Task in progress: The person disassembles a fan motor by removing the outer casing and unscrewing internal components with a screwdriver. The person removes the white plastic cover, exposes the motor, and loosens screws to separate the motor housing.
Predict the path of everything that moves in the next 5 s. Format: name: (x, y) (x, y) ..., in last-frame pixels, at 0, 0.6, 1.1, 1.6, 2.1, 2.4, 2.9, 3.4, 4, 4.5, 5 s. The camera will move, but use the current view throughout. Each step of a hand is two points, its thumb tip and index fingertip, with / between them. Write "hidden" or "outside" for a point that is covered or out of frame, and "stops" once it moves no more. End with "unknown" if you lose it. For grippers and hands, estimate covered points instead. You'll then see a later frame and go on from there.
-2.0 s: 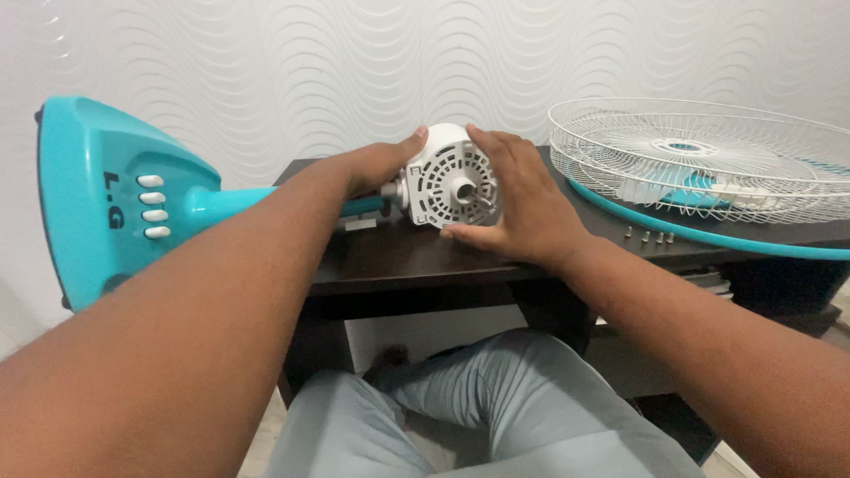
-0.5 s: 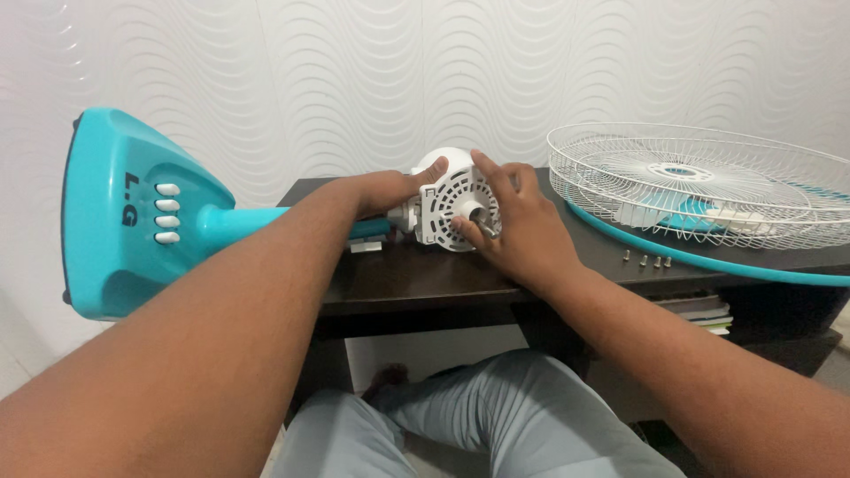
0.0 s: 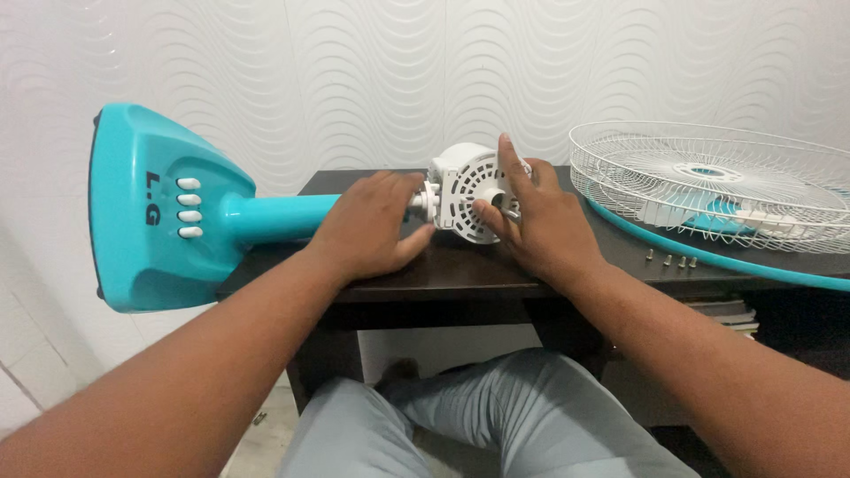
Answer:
teal table fan body with white motor housing: (292, 218) (330, 221) (326, 216) (345, 211) (343, 213) (319, 209) (311, 211) (312, 213) (324, 209) (274, 204) (347, 214)
round white slotted motor cover: (481, 199) (496, 151) (481, 122) (483, 122) (484, 121) (486, 124) (478, 130) (477, 131) (490, 121) stops
left hand: (436, 227)/(425, 172) (455, 200)/(435, 181) (450, 171)/(414, 181) (467, 154)/(433, 121) (464, 144)/(442, 121) (441, 166)/(420, 106) (459, 110)/(424, 120) (451, 116)/(418, 101) (488, 154)/(448, 86) (536, 173)/(463, 130) (499, 181)/(454, 117)
right hand: (478, 208)/(509, 139) (497, 198)/(559, 112) (473, 214)/(512, 155) (478, 211)/(514, 161) (476, 210)/(514, 165) (478, 225)/(518, 162) (475, 227)/(522, 149) (472, 230)/(521, 148) (477, 219)/(521, 160) stops

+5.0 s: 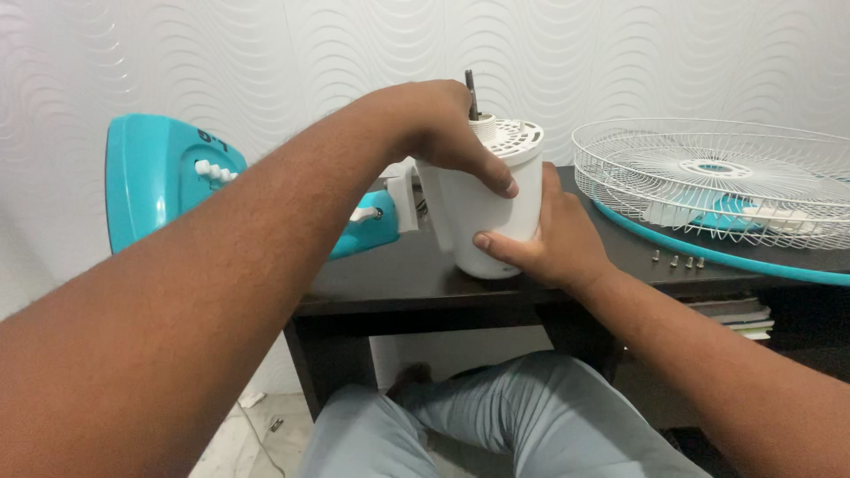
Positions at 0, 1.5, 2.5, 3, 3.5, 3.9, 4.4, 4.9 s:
teal table fan body with white motor housing: (348, 234) (270, 228) (302, 241) (251, 228) (334, 242) (256, 223) (274, 241) (266, 241)
round white slotted motor cover: (494, 135) (502, 132) (504, 140) (504, 144) (485, 168) (474, 196) (483, 229) (486, 229)
left hand: (499, 196)/(452, 133) (526, 172)/(465, 95) (539, 167)/(460, 95) (523, 208)/(466, 80) (454, 255)/(434, 92) (429, 262)/(411, 219) (421, 256)/(436, 165) (425, 279)/(433, 163)
right hand: (480, 238)/(521, 174) (479, 242)/(519, 169) (481, 244)/(508, 177) (477, 251)/(531, 169) (471, 254)/(527, 161) (479, 247)/(510, 170) (500, 227)/(507, 169) (548, 186)/(515, 185)

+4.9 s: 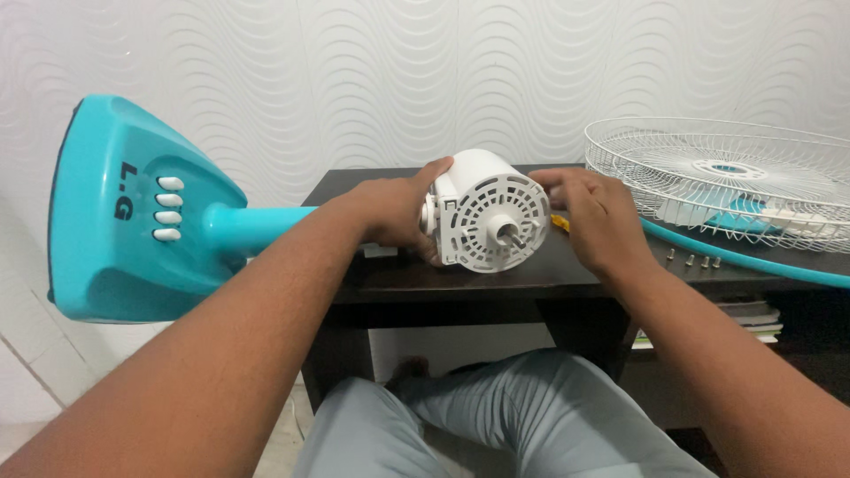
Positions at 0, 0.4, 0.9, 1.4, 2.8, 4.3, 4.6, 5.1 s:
yellow-handled screwdriver: (560, 223) (560, 223) (560, 223) hidden (565, 226) (578, 213) (568, 223) (575, 217)
left hand: (432, 270)/(444, 154) (430, 264)/(437, 155) (423, 257)/(433, 156) (418, 253)/(429, 162) (422, 242)/(439, 160) (420, 247)/(438, 163) (421, 249)/(435, 162) (423, 240)/(435, 165)
right hand: (561, 181)/(527, 179) (481, 226)/(483, 173) (523, 219)/(525, 180) (504, 215)/(519, 186) (560, 239)/(577, 223) (597, 211)/(579, 218) (589, 224)/(569, 241) (585, 214)/(583, 225)

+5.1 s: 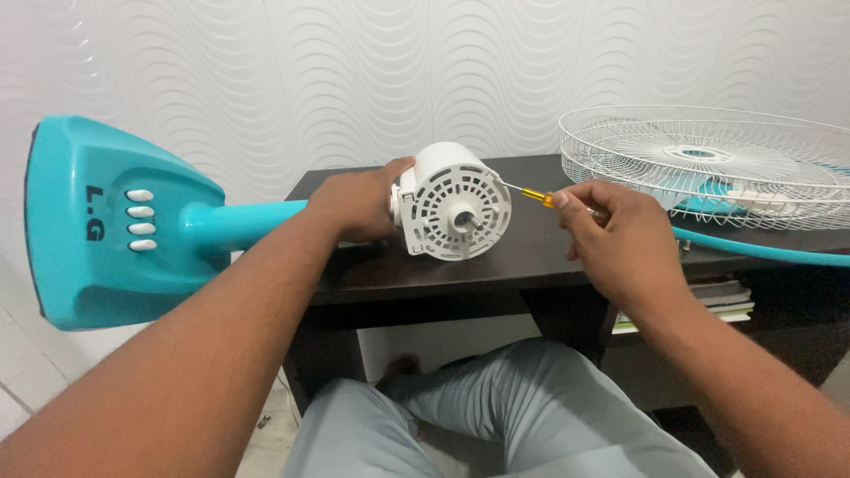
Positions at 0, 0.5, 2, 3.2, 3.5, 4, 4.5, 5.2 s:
teal table fan body with white motor housing: (259, 222) (263, 219) (284, 218) (288, 212) (290, 214) (279, 208) (277, 211) (269, 194)
round white slotted motor cover: (458, 211) (460, 208) (476, 214) (493, 206) (479, 207) (469, 201) (467, 207) (468, 176)
yellow-handled screwdriver: (549, 200) (530, 201) (523, 198) (550, 180) (570, 195) (560, 195) (553, 200) (568, 193)
left hand: (403, 234)/(410, 158) (402, 245)/(409, 155) (492, 193)/(487, 148) (489, 193)/(486, 155) (485, 165)/(495, 147) (415, 237)/(412, 169) (416, 221)/(407, 201) (415, 209)/(406, 211)
right hand: (557, 197)/(557, 208) (541, 196)/(537, 218) (530, 206)/(528, 214) (547, 183)/(535, 189) (523, 208)/(523, 200) (515, 214)/(521, 198) (511, 223)/(519, 214) (561, 221)/(557, 202)

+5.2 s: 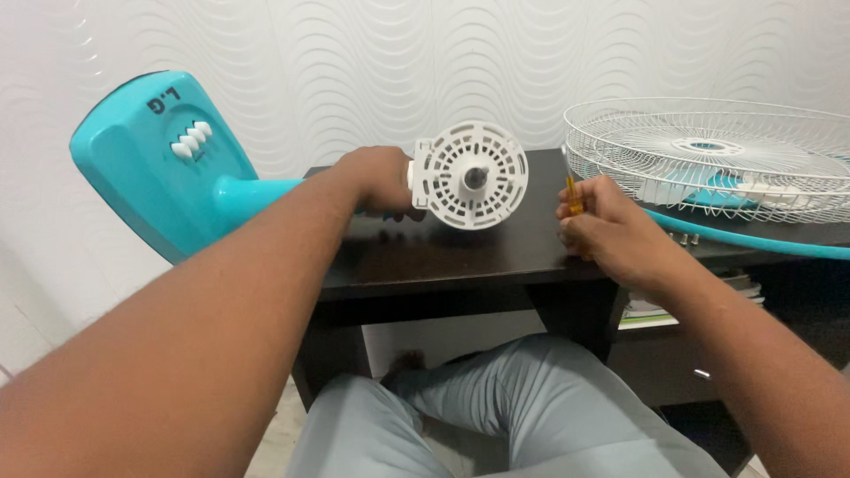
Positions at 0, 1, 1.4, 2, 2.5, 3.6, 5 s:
teal table fan body with white motor housing: (272, 194) (257, 197) (256, 195) (253, 193) (254, 193) (285, 208) (261, 216)
round white slotted motor cover: (471, 175) (468, 172) (470, 172) (471, 174) (471, 174) (470, 151) (470, 96)
yellow-handled screwdriver: (572, 193) (559, 188) (556, 182) (564, 181) (562, 190) (549, 212) (539, 178)
left hand: (418, 209)/(409, 211) (413, 220)/(408, 219) (413, 220)/(410, 217) (415, 222)/(408, 219) (415, 221)/(410, 218) (418, 219)/(417, 210) (495, 112)/(432, 84)
right hand: (565, 221)/(561, 201) (561, 193)/(566, 184) (551, 194)/(554, 180) (571, 181)/(566, 181) (567, 194)/(563, 185) (554, 223)/(549, 218) (481, 206)/(518, 168)

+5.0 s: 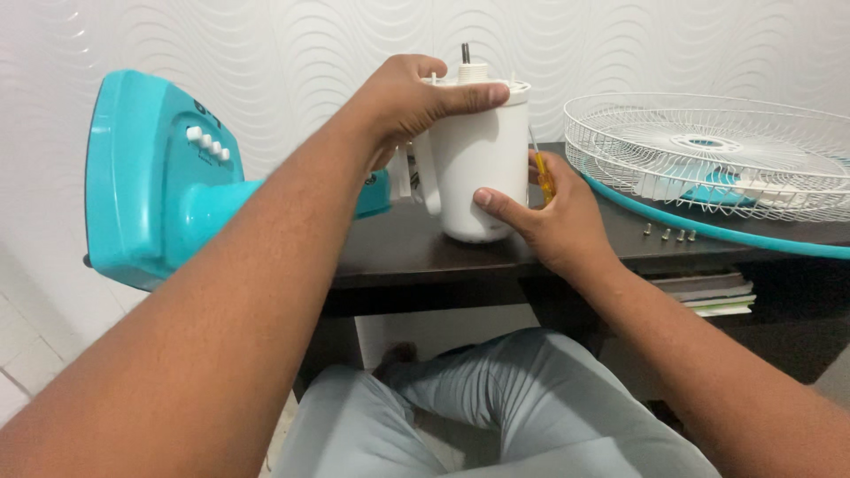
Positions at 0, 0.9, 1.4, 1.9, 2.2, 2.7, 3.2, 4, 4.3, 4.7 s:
teal table fan body with white motor housing: (259, 199) (272, 198) (287, 203) (284, 200) (282, 197) (255, 199) (269, 197) (269, 197) (282, 195) (284, 192)
round white slotted motor cover: (475, 85) (482, 91) (481, 90) (473, 39) (429, 23) (394, 71) (396, 88) (403, 40) outside (719, 134)
yellow-handled screwdriver: (542, 170) (540, 175) (538, 177) (535, 174) (535, 177) (549, 173) (605, 155) (499, 1) outside (754, 116)
left hand: (501, 101)/(437, 71) (515, 129)/(440, 96) (519, 121)/(463, 93) (517, 78)/(433, 43) (477, 45)/(383, 20) (409, 89)/(375, 90) (416, 117)/(359, 91) (431, 146)/(309, 54) (439, 193)/(397, 149) (441, 195)/(396, 151)
right hand: (483, 197)/(520, 160) (481, 200)/(522, 173) (478, 202)/(522, 169) (477, 203)/(522, 172) (480, 199)/(525, 169) (485, 197)/(538, 160) (558, 138)/(561, 155) (445, 27)/(453, 27) (725, 15)/(743, 11) (734, 164)/(759, 151)

